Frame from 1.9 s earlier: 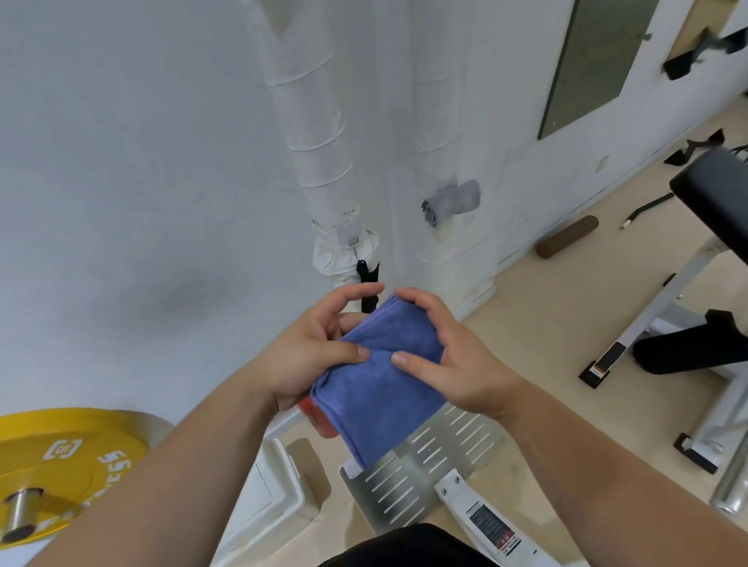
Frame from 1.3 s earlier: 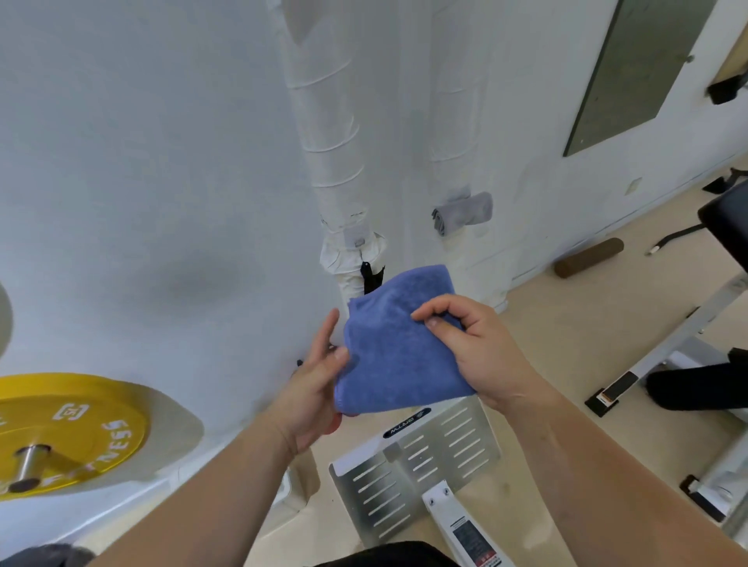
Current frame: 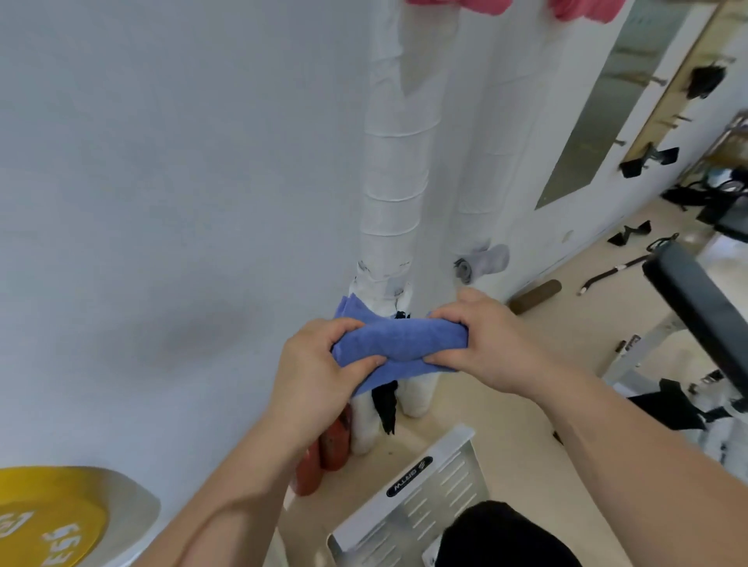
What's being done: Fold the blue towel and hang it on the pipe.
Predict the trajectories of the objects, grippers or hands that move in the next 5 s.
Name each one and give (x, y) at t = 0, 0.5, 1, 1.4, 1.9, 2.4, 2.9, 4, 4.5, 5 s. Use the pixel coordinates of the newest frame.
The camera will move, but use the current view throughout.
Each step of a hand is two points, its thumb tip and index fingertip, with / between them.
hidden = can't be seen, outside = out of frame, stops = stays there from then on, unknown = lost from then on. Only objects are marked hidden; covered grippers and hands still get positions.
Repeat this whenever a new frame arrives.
blue towel: (400, 345) (396, 277) (561, 161) (658, 25) outside outside outside outside outside outside
left hand: (381, 353)/(378, 336) (361, 280)/(367, 248) (502, 204)/(498, 175) (557, 86)/(571, 36) outside unknown
right hand: (425, 356)/(429, 337) (433, 268)/(421, 247) (534, 190)/(540, 171) (584, 80)/(612, 43) outside outside outside outside outside outside

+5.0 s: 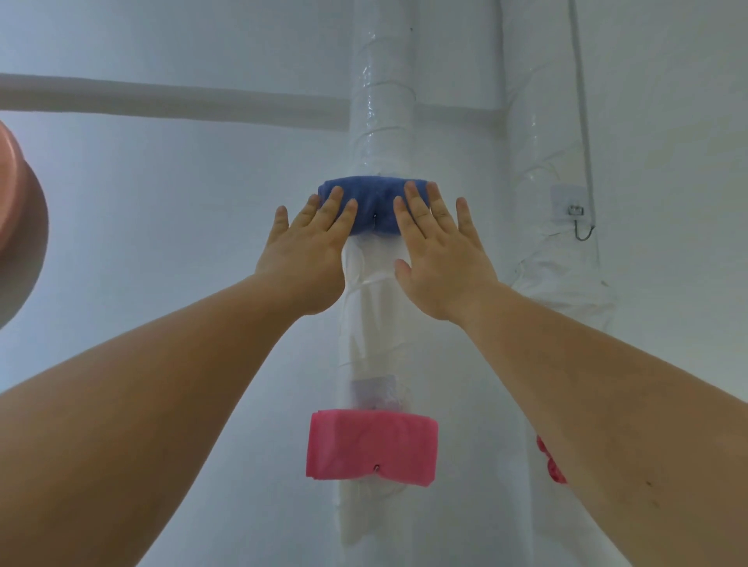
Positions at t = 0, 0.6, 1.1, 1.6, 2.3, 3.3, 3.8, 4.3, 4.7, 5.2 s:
blue towel: (375, 205) (301, 215) hidden hidden hidden hidden hidden hidden hidden hidden
left hand: (327, 255)/(346, 192) (244, 383)/(258, 325) outside unknown
right hand: (400, 252)/(407, 194) (310, 399)/(332, 347) outside unknown

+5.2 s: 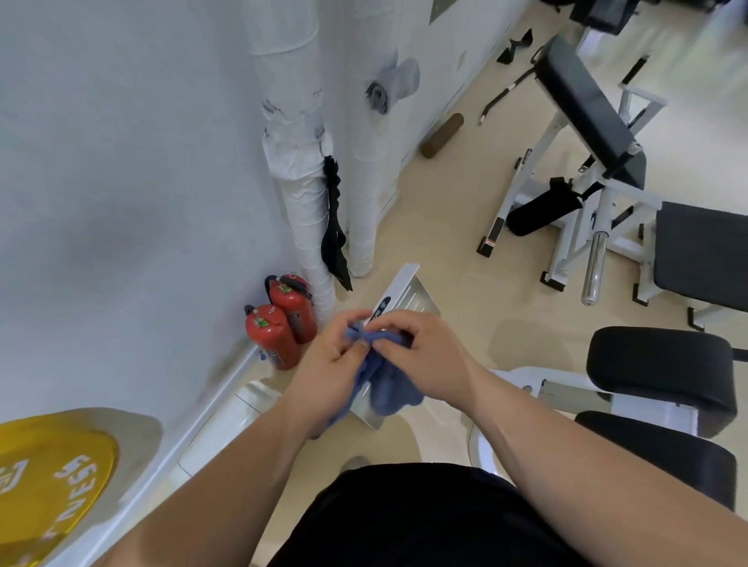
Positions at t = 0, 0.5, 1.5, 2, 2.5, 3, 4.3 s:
blue towel: (382, 369) (377, 335) (389, 329) (389, 354) (404, 353) (401, 367) (375, 286)
left hand: (363, 339)/(378, 321) (351, 318)/(351, 291) (364, 315)/(373, 326) (371, 294)/(394, 305) (373, 303)/(404, 302) (385, 304)/(407, 320) (257, 186)/(274, 206)
right hand: (378, 342)/(365, 334) (420, 319)/(406, 315) (424, 294)/(415, 290) (411, 334)/(388, 303) (395, 310)/(384, 318) (401, 314)/(401, 309) (458, 271)/(476, 281)

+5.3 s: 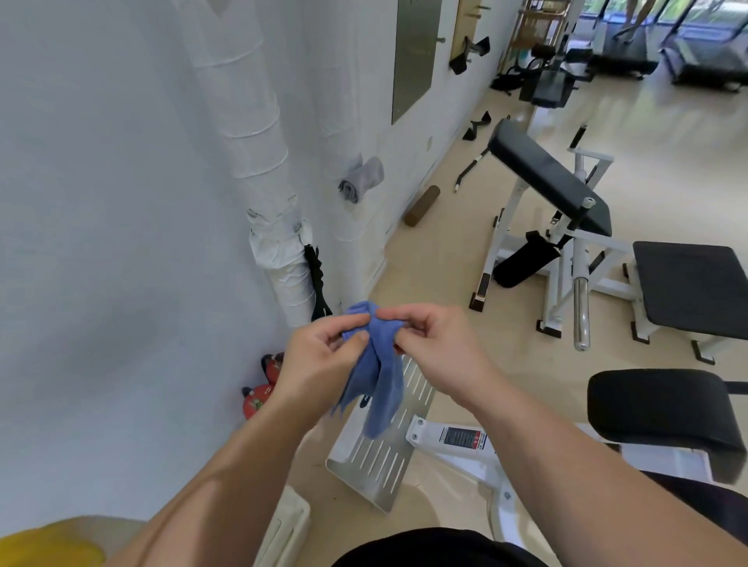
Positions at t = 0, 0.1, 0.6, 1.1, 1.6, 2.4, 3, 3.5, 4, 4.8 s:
blue towel: (374, 365) (370, 374) (361, 387) (341, 355) (362, 350) (380, 347) (353, 334) (381, 370) (363, 368) (399, 305)
left hand: (360, 334)/(370, 318) (372, 338)/(375, 321) (347, 334)/(359, 324) (286, 318)/(313, 318) (325, 304)/(327, 277) (368, 302)/(383, 281) (293, 281)/(310, 275) (342, 359)/(359, 330) (353, 341)/(317, 298) (400, 305)/(358, 265)
right hand: (399, 333)/(377, 315) (385, 338)/(373, 327) (366, 347)/(379, 339) (403, 305)/(393, 311) (392, 316)/(383, 294) (404, 359)/(388, 355) (456, 366)/(435, 371) (425, 346)/(410, 330) (371, 338)/(377, 295) (407, 265)/(405, 251)

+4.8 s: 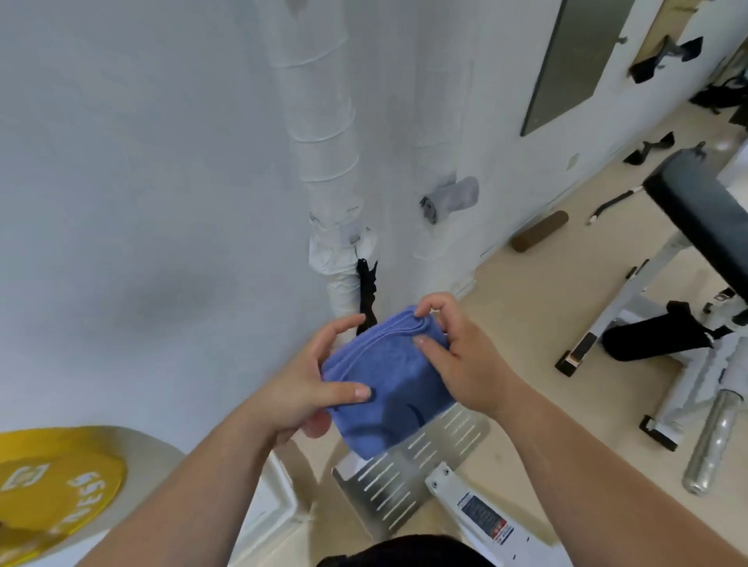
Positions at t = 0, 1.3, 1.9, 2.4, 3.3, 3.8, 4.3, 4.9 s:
blue towel: (388, 383) (342, 341) (482, 179) (587, 18) outside outside outside outside
left hand: (380, 390)/(365, 316) (324, 389)/(298, 317) (455, 193)/(456, 176) (554, 23)/outside outside outside outside outside
right hand: (421, 335)/(418, 320) (375, 366)/(355, 288) (499, 185)/(499, 163) (593, 16)/outside outside outside outside outside

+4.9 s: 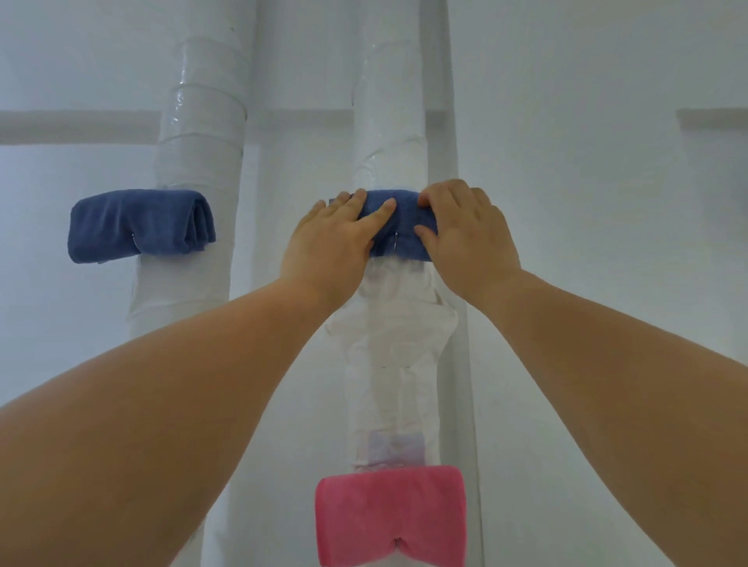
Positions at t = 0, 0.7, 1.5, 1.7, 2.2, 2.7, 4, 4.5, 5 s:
blue towel: (393, 223) (392, 223) (372, 226) (379, 216) (388, 216) (384, 221) (398, 225) (392, 228) (398, 224)
left hand: (365, 233)/(381, 193) (364, 247)/(379, 193) (361, 313)/(353, 243) (382, 296)/(365, 218) (370, 263)/(369, 212) (354, 288)/(376, 216) (376, 246)/(367, 218) (379, 236)/(379, 226) (365, 220)/(366, 219)
right hand: (426, 226)/(428, 206) (420, 239)/(420, 188) (420, 277)/(407, 208) (434, 267)/(412, 210) (416, 220)/(398, 185) (423, 250)/(401, 194) (415, 228)/(417, 209) (416, 225)/(412, 213) (430, 219)/(424, 208)

